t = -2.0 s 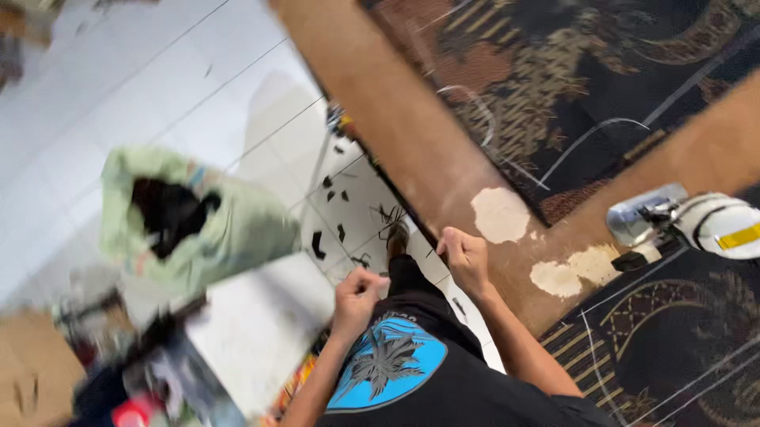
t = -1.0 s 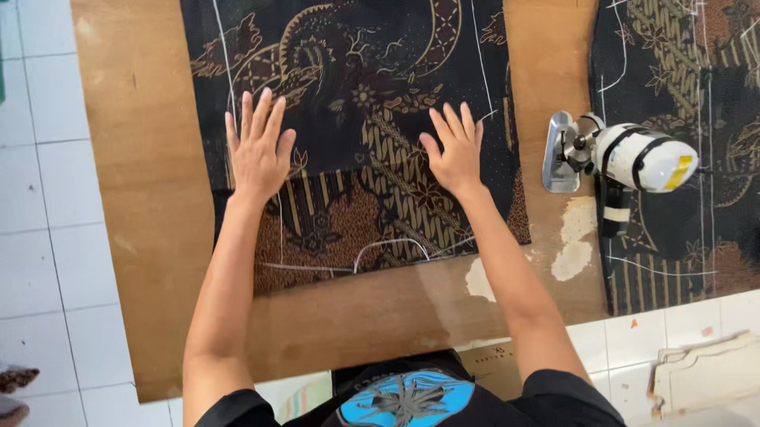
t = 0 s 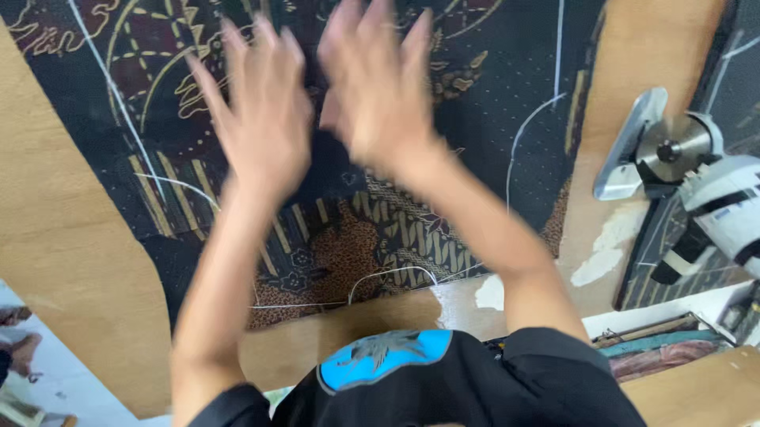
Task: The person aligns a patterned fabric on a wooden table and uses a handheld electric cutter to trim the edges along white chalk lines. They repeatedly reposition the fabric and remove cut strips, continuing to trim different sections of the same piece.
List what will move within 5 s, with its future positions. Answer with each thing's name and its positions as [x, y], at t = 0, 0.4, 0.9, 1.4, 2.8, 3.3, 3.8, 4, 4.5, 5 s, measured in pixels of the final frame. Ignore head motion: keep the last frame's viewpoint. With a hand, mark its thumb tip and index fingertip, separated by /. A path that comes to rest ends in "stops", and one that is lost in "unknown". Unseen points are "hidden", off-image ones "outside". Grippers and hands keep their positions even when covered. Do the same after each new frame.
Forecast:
dark batik fabric with chalk outline: [327, 107] [327, 107] [327, 107] [327, 107] [323, 261] [344, 261] [349, 262] [346, 261] [344, 255] [341, 258]
left hand: [286, 105]/[269, 59] [290, 228]/[272, 196] [279, 231]/[255, 199] [191, 327]/[158, 310] [258, 319]/[247, 320] [248, 325]/[240, 324] [241, 331]/[247, 328] [251, 330]/[242, 326] [234, 322]/[225, 324] [242, 325]/[246, 323]
right hand: [318, 143]/[325, 63] [448, 198]/[473, 165] [445, 193]/[469, 161] [403, 238]/[405, 213] unknown

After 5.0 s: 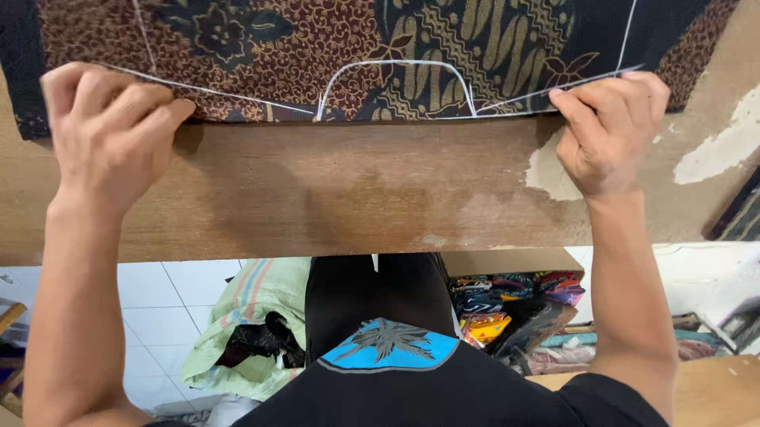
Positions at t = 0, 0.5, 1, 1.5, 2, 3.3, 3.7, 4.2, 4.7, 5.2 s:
dark batik fabric with chalk outline: [374, 50] [379, 40] [371, 44] [378, 34] [375, 42] [393, 38] [395, 41] [409, 45] [401, 52] [402, 53]
left hand: [168, 105]/[174, 103] [175, 97]/[154, 94] [181, 93]/[190, 89] [154, 76]/[164, 72] [174, 100]/[165, 90] [165, 78]/[163, 66] [200, 92]/[189, 78] [146, 93]/[164, 90] [160, 83]/[168, 77] [159, 85]/[166, 83]
right hand: [575, 100]/[556, 94] [573, 103]/[563, 93] [579, 111]/[567, 97] [571, 100]/[571, 94] [557, 89]/[573, 94] [537, 106]/[558, 92] [546, 81]/[564, 95] [654, 134]/[640, 120] [617, 127]/[604, 117] [615, 123]/[604, 116]

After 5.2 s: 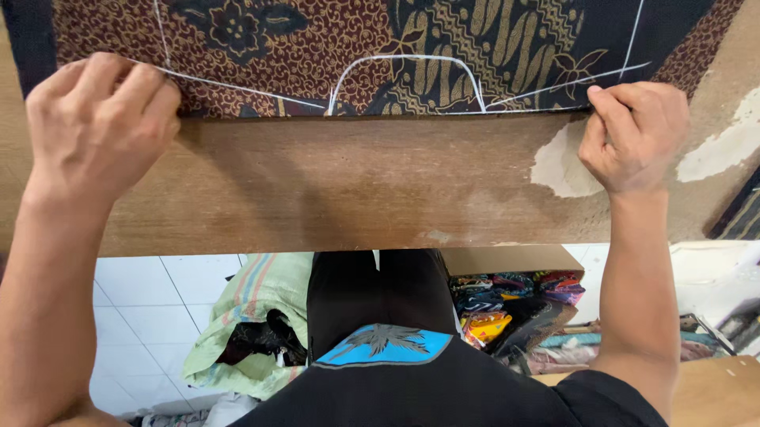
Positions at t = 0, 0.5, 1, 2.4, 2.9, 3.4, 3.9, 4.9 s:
dark batik fabric with chalk outline: [380, 50] [365, 40] [366, 55] [344, 6] outside stops
left hand: [146, 100]/[152, 98] [148, 104]/[142, 92] [169, 120]/[165, 101] [120, 124]/[135, 109] outside [194, 20]/outside [144, 11]/outside unknown
right hand: [604, 103]/[592, 96] [551, 74]/[570, 78] [563, 96]/[556, 93] [558, 114]/[540, 106] outside [481, 27]/outside [624, 23]/outside unknown

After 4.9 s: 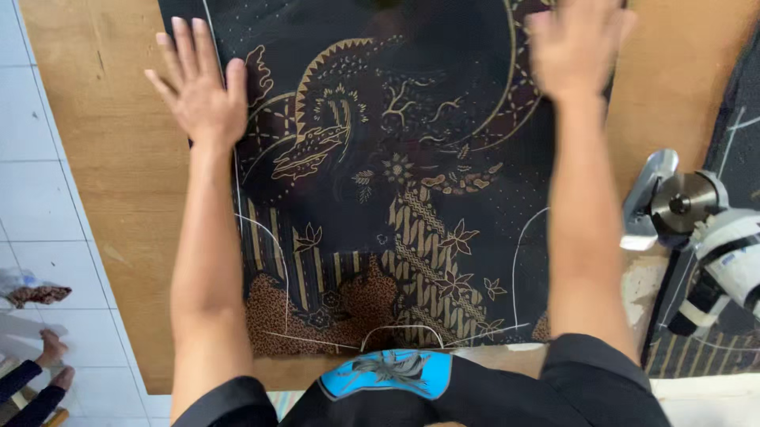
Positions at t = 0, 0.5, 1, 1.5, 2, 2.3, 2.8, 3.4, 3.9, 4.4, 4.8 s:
dark batik fabric with chalk outline: [386, 154] [386, 154] [386, 154] [386, 154] [386, 154] [436, 174] outside stops
white electric rotary cutter: [712, 237] [712, 237] [712, 237] [712, 237] [712, 237] [712, 237] [712, 237] outside outside [746, 232] [727, 244]
yellow-labelled round spool weight: hidden hidden [370, 183] [437, 231] [512, 286] stops
left hand: [246, 66]/[208, 27] [320, 77]/[302, 42] unknown

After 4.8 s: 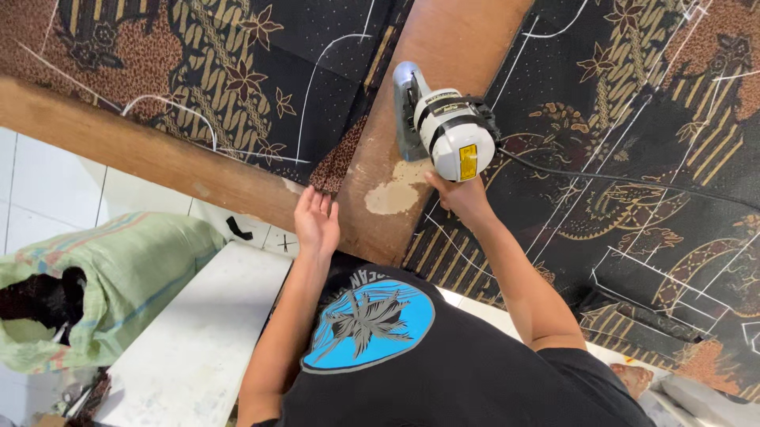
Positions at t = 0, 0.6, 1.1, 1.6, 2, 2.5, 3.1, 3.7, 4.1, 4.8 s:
dark batik fabric with chalk outline: [214, 71] [257, 111] [204, 65] [231, 46] [215, 31] outside stops
white electric rotary cutter: [449, 133] [469, 142] [460, 143] [464, 143] [461, 135] [456, 131] [452, 135] [350, 234] [322, 261] [320, 263]
left hand: [309, 190]/[315, 183] [303, 176]/[300, 171] [303, 176]/[293, 171] [291, 166]/[295, 165] [299, 160]/[294, 161] [319, 211]/[311, 224] [272, 346]/[241, 334] [236, 147]/[250, 141] [284, 131]/[308, 139] [285, 120]/[300, 129]
right hand: [428, 174]/[437, 173] [435, 184]/[445, 187] [434, 183]/[443, 178] [432, 179]/[438, 179] [431, 177]/[438, 172] [426, 167]/[434, 164] [403, 166]/[409, 174] [307, 246]/[302, 273] [279, 268]/[273, 286] [281, 275]/[287, 272]

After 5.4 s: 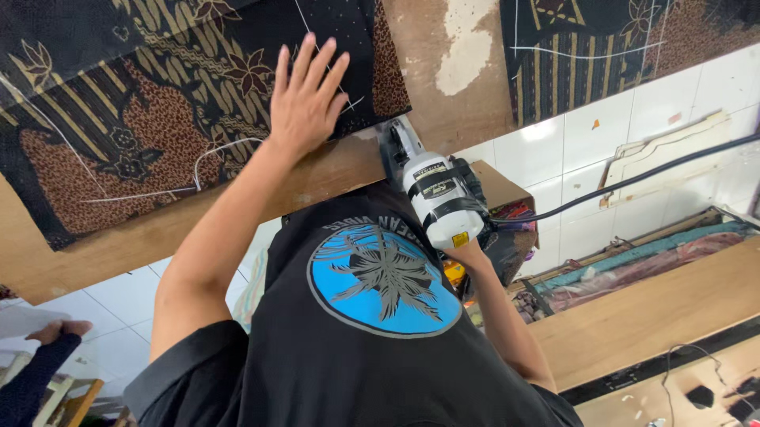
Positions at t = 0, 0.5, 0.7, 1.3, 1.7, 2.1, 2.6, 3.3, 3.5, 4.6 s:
white electric rotary cutter: [437, 196] [435, 173] [434, 171] [425, 133] [421, 88] [417, 33] outside outside outside hidden
left hand: [348, 93]/[350, 53] [354, 106]/[354, 66] [352, 105]/[352, 66] [351, 104]/[351, 64] [355, 102]/[351, 59] [356, 97]/[352, 54] [386, 104]/[397, 68] [387, 99]/[401, 72] [388, 97]/[403, 72] [389, 89]/[406, 63]
right hand: [434, 234]/[436, 216] [415, 209]/[415, 202] [411, 200]/[413, 194] [395, 166]/[403, 157] [389, 127]/[399, 136] [380, 82]/[390, 102] [369, 29]/[377, 46] outside outside unknown

